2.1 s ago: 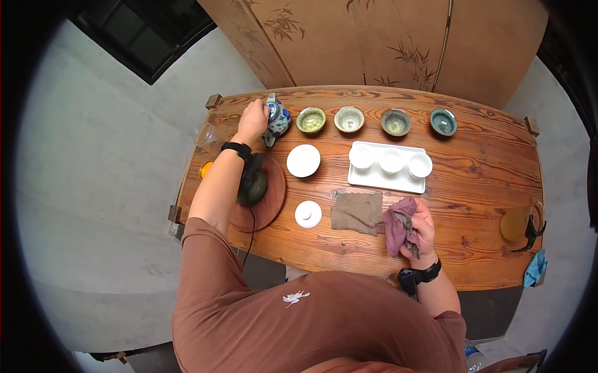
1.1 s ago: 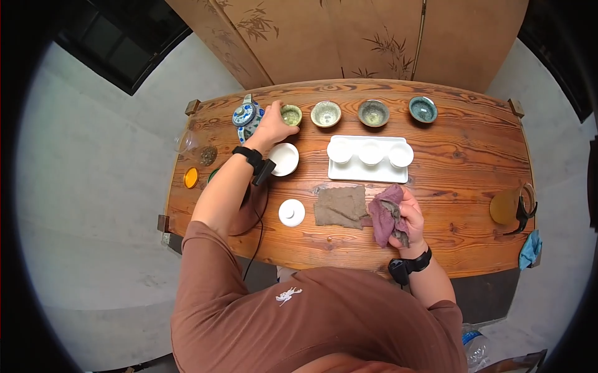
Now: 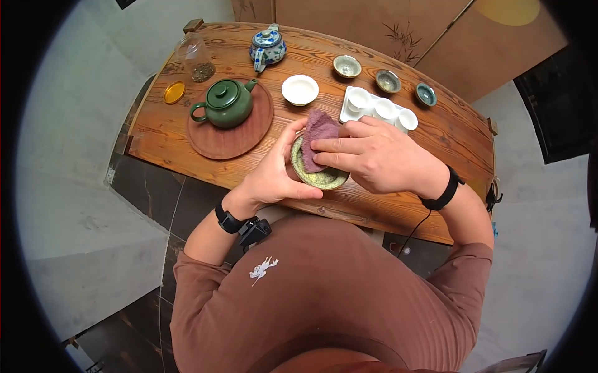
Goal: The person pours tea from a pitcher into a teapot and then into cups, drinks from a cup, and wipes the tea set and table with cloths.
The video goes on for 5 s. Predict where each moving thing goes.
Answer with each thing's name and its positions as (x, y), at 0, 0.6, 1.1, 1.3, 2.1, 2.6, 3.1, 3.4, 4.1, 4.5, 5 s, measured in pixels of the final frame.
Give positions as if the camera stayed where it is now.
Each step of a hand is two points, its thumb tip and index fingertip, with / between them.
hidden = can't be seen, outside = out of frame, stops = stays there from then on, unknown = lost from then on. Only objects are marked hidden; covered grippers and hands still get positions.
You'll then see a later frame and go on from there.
yellow-green glazed teacup: (318, 164) (310, 146) (309, 143) (309, 140) (323, 155) (320, 178) (325, 167) (318, 174) (318, 186) (317, 169) (313, 181)
purple cloth: (320, 138) (325, 184) (320, 154) (321, 152) (346, 163) (330, 163) (316, 183) (332, 165) (330, 170) (321, 189) (324, 164)
left hand: (320, 196)/(312, 119) (322, 188)/(306, 109) (318, 185)/(306, 106) (309, 172)/(308, 104) (318, 169)/(332, 136) (310, 142)/(340, 153) (311, 141)/(339, 150) (307, 140)/(336, 150) (315, 147)/(342, 162) (301, 134)/(334, 144) (307, 142)/(336, 155)
right hand: (352, 168)/(323, 159) (348, 201)/(308, 160) (339, 187)/(313, 152) (337, 179)/(314, 146) (345, 175)/(341, 149) (347, 184)/(332, 174) (337, 199)/(323, 193) (347, 186)/(338, 176) (346, 186)/(339, 179) (334, 209)/(322, 195) (344, 181)/(334, 174)

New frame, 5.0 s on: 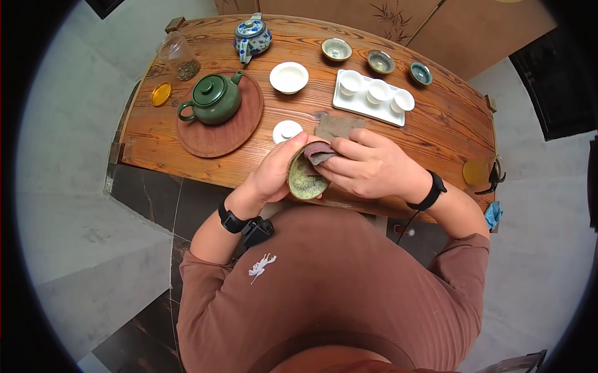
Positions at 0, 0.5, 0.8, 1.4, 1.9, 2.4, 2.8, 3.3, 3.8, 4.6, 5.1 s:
yellow-green glazed teacup: (308, 173) (314, 154) (314, 175) (317, 169) (312, 136) (288, 104) (295, 35) (292, 34) (298, 37) (291, 45) (291, 45)
purple cloth: (319, 154) (311, 169) (325, 160) (315, 169) (324, 188) (407, 115) (440, 136) stops
left hand: (299, 132)/(331, 143) (293, 124)/(325, 130) (302, 134)/(334, 146) (306, 131)/(337, 144) (294, 122)/(311, 111) (257, 84)/(290, 81) (295, 18)/(299, 18) (308, 28)/(288, 27) (314, 41)/(286, 28) (325, 58)/(325, 22) (341, 64)/(337, 32)
right hand: (341, 171)/(329, 164) (326, 192)/(308, 175) (346, 166)/(340, 165) (336, 184)/(325, 176) (324, 176)/(310, 148) (422, 117)/(410, 113) (448, 134)/(443, 128) (448, 132)/(446, 126) (445, 134)/(442, 118) (447, 136)/(442, 119) (450, 137)/(444, 120)

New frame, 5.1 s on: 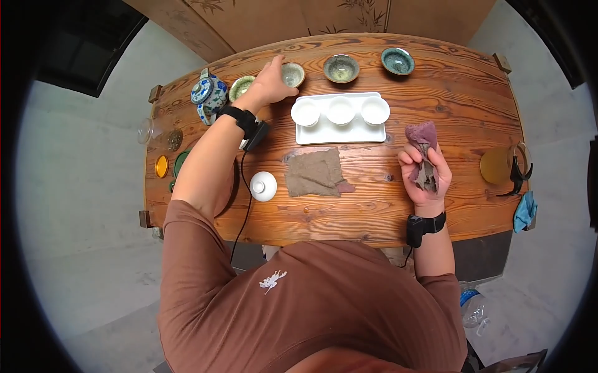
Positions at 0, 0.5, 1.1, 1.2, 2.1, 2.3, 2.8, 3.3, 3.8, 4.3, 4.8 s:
pale celadon teacup: (291, 76) (255, 124) (249, 232) (242, 231) (234, 234) (260, 257) (247, 233) (236, 226) (268, 214) (266, 80) (284, 69)
purple cloth: (422, 152) (399, 161) (257, 222) (251, 223) (243, 248) (255, 255) (265, 274) (269, 250) (298, 254) (456, 162) (450, 163)
left hand: (296, 91)/(281, 56) (274, 155)/(235, 84) (247, 272)/(247, 188) (245, 270)/(237, 187) (205, 257)/(257, 203) (220, 245)/(281, 219) (229, 265)/(260, 193) (245, 266)/(236, 187) (284, 230)/(265, 200) (283, 90)/(247, 54) (298, 77)/(266, 51)
right hand: (434, 150)/(423, 127) (412, 154)/(394, 137) (297, 234)/(249, 234) (291, 243)/(248, 235) (275, 267)/(240, 265) (272, 262)/(263, 264) (271, 281)/(239, 264) (280, 255)/(246, 239) (301, 249)/(274, 217) (471, 153)/(460, 140) (470, 157)/(457, 140)

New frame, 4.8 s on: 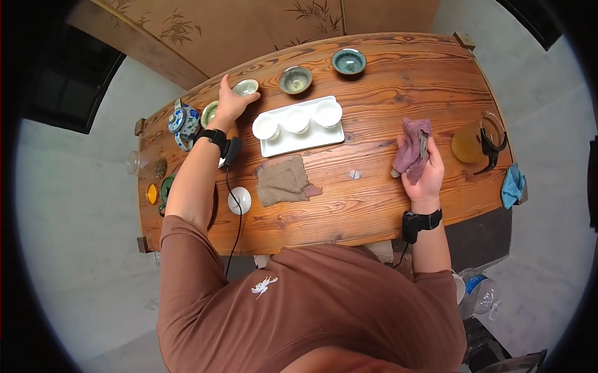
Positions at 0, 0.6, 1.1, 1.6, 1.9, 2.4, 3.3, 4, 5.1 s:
grey glazed teacup: (295, 80) (295, 80) (294, 80) (233, 128) (234, 205) (213, 221) (216, 215) (207, 211) (238, 239)
purple cloth: (412, 149) (412, 151) (408, 151) (392, 157) (312, 171) (211, 214) (239, 246) (244, 230) (236, 229)
left hand: (258, 95)/(228, 76) (278, 84)/(259, 49) (302, 92)/(282, 60) (244, 152)/(212, 92) (213, 227)/(234, 172) (181, 234)/(226, 201) (219, 253)/(212, 176) (190, 222)/(210, 173) (214, 204)/(253, 202)
right hand: (433, 139)/(416, 124) (432, 140)/(416, 126) (427, 137)/(412, 127) (404, 140)/(390, 138) (322, 178)/(299, 153) (247, 224)/(211, 226) (255, 257)/(221, 232) (257, 239)/(218, 224) (264, 237)/(231, 239)

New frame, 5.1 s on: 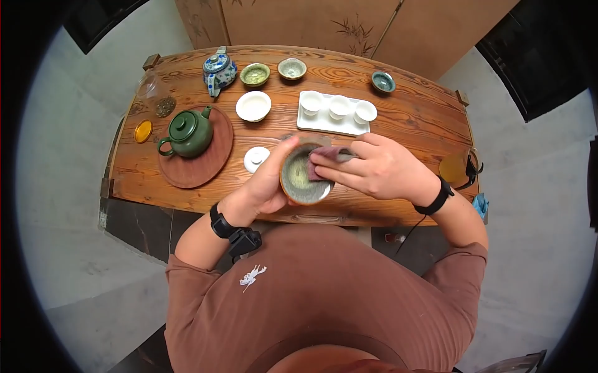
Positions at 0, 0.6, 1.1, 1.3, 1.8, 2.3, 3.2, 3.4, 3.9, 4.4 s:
grey glazed teacup: (306, 174) (306, 146) (320, 102) (325, 75) (335, 76) (330, 74) stops
purple cloth: (323, 159) (322, 147) (392, 141) (430, 139) (431, 149) (437, 148) (433, 145) (433, 147) (429, 139) (425, 144)
left hand: (292, 134)/(325, 147) (288, 135)/(307, 124) (304, 90)/(318, 87) (320, 56)/(330, 66) (334, 61)/(332, 71) (326, 66)/(321, 67) (433, 121)/(431, 120) (435, 135)/(434, 130) (426, 132)/(423, 128) (389, 95)/(374, 67)
right hand: (346, 173)/(319, 165) (337, 176)/(309, 149) (407, 143)/(390, 119) (444, 136)/(434, 127) (440, 142)/(437, 135) (444, 153)/(440, 133) (441, 144)/(434, 130) (438, 144)/(433, 128) (436, 139)/(428, 126) (431, 140)/(426, 131)

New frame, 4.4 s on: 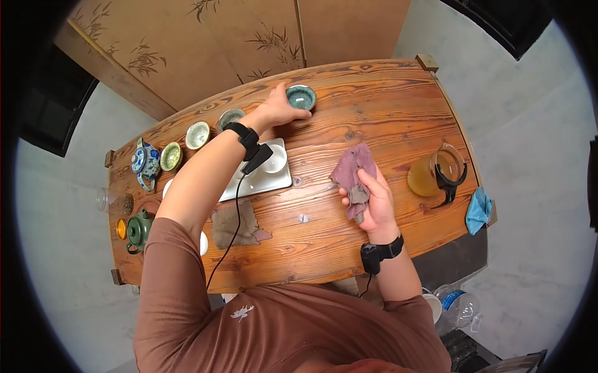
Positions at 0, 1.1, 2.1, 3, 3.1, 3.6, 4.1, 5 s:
teal glazed teacup: (300, 98) (201, 251) (185, 273) (171, 260) (171, 261) (208, 285) (177, 263) (189, 269)
purple cloth: (355, 177) (334, 191) (171, 272) (168, 286) (173, 283) (191, 284) (185, 290) (231, 258)
left hand: (308, 115)/(284, 85) (210, 290)/(194, 218) (154, 264)/(190, 251) (175, 290)/(165, 234) (178, 291)/(165, 235) (185, 262)/(217, 270) (156, 263)/(179, 246) (185, 294)/(177, 229)
right hand: (363, 170)/(356, 155) (346, 180)/(330, 173) (192, 277)/(167, 276) (166, 293)/(163, 275) (172, 289)/(168, 277) (205, 288)/(189, 291) (203, 306)/(176, 287) (233, 256)/(219, 236)

